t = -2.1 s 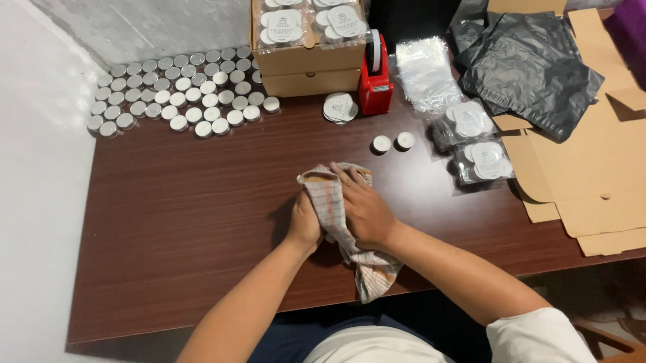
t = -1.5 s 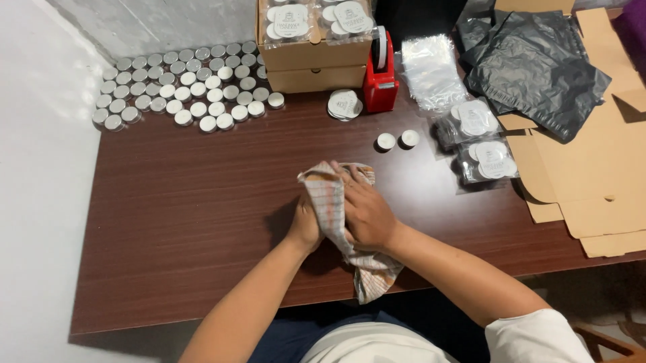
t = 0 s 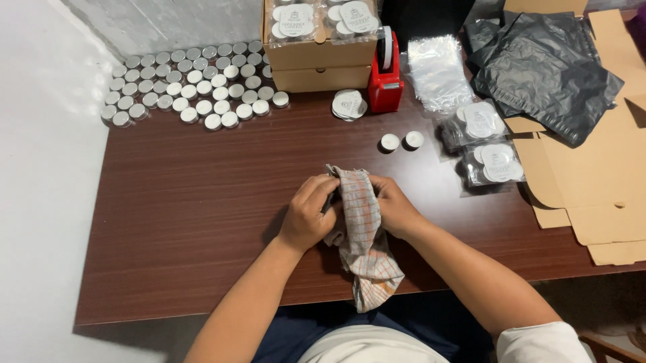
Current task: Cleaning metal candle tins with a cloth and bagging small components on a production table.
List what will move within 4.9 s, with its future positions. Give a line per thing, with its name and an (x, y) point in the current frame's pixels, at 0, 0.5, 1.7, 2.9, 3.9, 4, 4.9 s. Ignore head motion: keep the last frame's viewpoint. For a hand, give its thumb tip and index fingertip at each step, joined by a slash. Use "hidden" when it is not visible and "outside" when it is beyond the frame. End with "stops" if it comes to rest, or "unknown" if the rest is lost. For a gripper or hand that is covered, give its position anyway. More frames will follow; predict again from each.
checked cloth: (363, 237) (367, 241) (361, 247) (359, 250) (360, 245) stops
small metal candle tin: (334, 196) (349, 196) hidden hidden hidden hidden (326, 185)
left hand: (329, 195)/(341, 182) (349, 202)/(349, 185) (322, 185)/(334, 178) (321, 177)/(338, 176) (349, 203)/(349, 182) (345, 202)/(346, 183) (330, 188)/(336, 172)
right hand: (347, 196)/(341, 186) (350, 190)/(345, 179) (333, 239)/(326, 199) (326, 238)/(327, 193) (342, 220)/(333, 206) (347, 205)/(338, 193) (339, 199)/(333, 172)

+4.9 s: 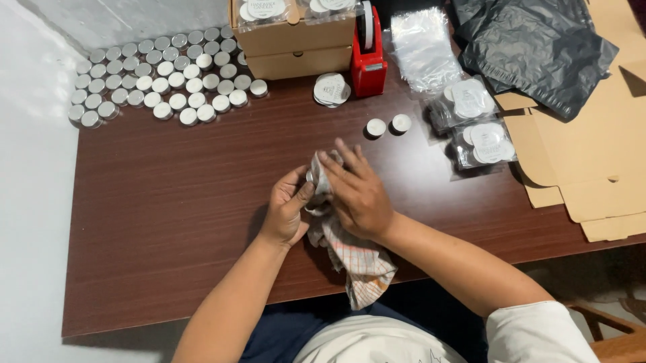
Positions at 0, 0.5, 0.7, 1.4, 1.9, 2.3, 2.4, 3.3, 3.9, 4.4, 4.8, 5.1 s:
small metal candle tin: (311, 178) (314, 180) (309, 178) (313, 176) (345, 156) (351, 136) stops
small metal candle tin: (258, 88) (258, 88) (258, 88) (258, 88) (258, 88) (258, 88) (258, 88) (258, 88) (264, 96) (282, 144) (294, 159) (308, 176)
left hand: (314, 182)/(320, 165) (315, 187)/(320, 169) (307, 183)/(315, 166) (307, 177)/(315, 163) (352, 199)/(339, 175) (364, 222)/(356, 200) (365, 224)/(358, 203) (319, 182)/(326, 178) (278, 118)/(273, 102) (289, 146)/(284, 130) (307, 160)/(329, 170) (311, 166)/(315, 168)
right hand: (324, 194)/(315, 166) (329, 196)/(318, 164) (325, 199)/(317, 169) (343, 212)/(331, 209) (347, 161)/(349, 137) (356, 137)/(353, 126) (355, 135)/(355, 125) (335, 196)/(329, 190) (340, 188)/(333, 182) (351, 174)/(340, 161) (325, 198)/(315, 170) (319, 205)/(317, 162)

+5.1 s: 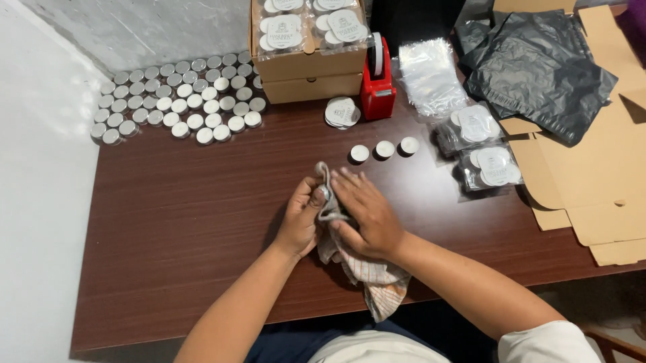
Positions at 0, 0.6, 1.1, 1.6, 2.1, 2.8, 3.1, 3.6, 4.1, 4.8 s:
small metal candle tin: (321, 195) (318, 191) (315, 188) hidden hidden hidden hidden (334, 216) hidden hidden
left hand: (324, 186)/(328, 187) (335, 191)/(331, 188) (308, 181)/(321, 182) (357, 219)/(345, 207) (344, 226)/(347, 211) (346, 224)/(345, 222) (351, 223)/(349, 226) (335, 209)/(344, 215) (350, 220)/(351, 217) (343, 210)/(342, 201)
right hand: (332, 224)/(330, 182) (326, 224)/(327, 172) (326, 244)/(322, 192) (338, 240)/(329, 213) (336, 237)/(332, 215) (343, 219)/(335, 214) (344, 218)/(338, 217) (348, 210)/(334, 203) (351, 203)/(337, 216) (349, 211)/(335, 192)

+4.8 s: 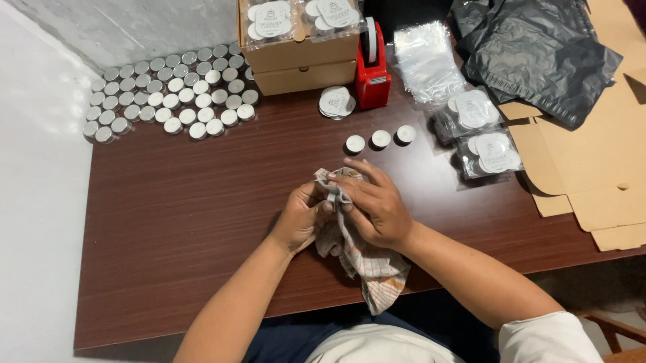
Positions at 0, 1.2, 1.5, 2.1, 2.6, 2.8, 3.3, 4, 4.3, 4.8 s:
small metal candle tin: hidden (311, 179) (338, 196) (411, 158) stops
small metal candle tin: (245, 112) (245, 112) (245, 112) (245, 112) (245, 112) (245, 112) (252, 122) (320, 180) (315, 198) (305, 201)
left hand: (337, 202)/(337, 193) (297, 173)/(315, 171) (331, 192)/(337, 186) (354, 213)/(342, 193) (345, 204)/(346, 195) (320, 198)/(323, 192) (270, 141)/(262, 115) (305, 168)/(325, 175) (308, 179)/(327, 190) (307, 184)/(326, 186)
right hand: (343, 203)/(328, 184) (335, 222)/(323, 212) (338, 210)/(340, 185) (410, 170)/(418, 147) (350, 204)/(348, 171) (345, 207)/(334, 200) (346, 202)/(334, 196) (369, 174)/(358, 165) (331, 216)/(320, 205) (315, 254)/(303, 210)

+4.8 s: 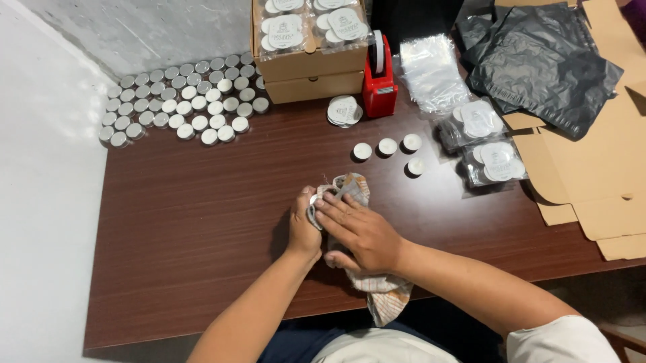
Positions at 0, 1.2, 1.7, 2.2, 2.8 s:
small metal candle tin: (315, 205) (315, 209) hidden hidden (343, 199)
left hand: (317, 189)/(335, 191) (311, 188)/(325, 194) (327, 184)/(342, 198) (319, 193)/(336, 205) (342, 200)/(343, 185)
right hand: (325, 256)/(313, 213) (327, 262)/(317, 206) (325, 282)/(309, 228) (322, 261)/(311, 206) (351, 209)/(346, 204)

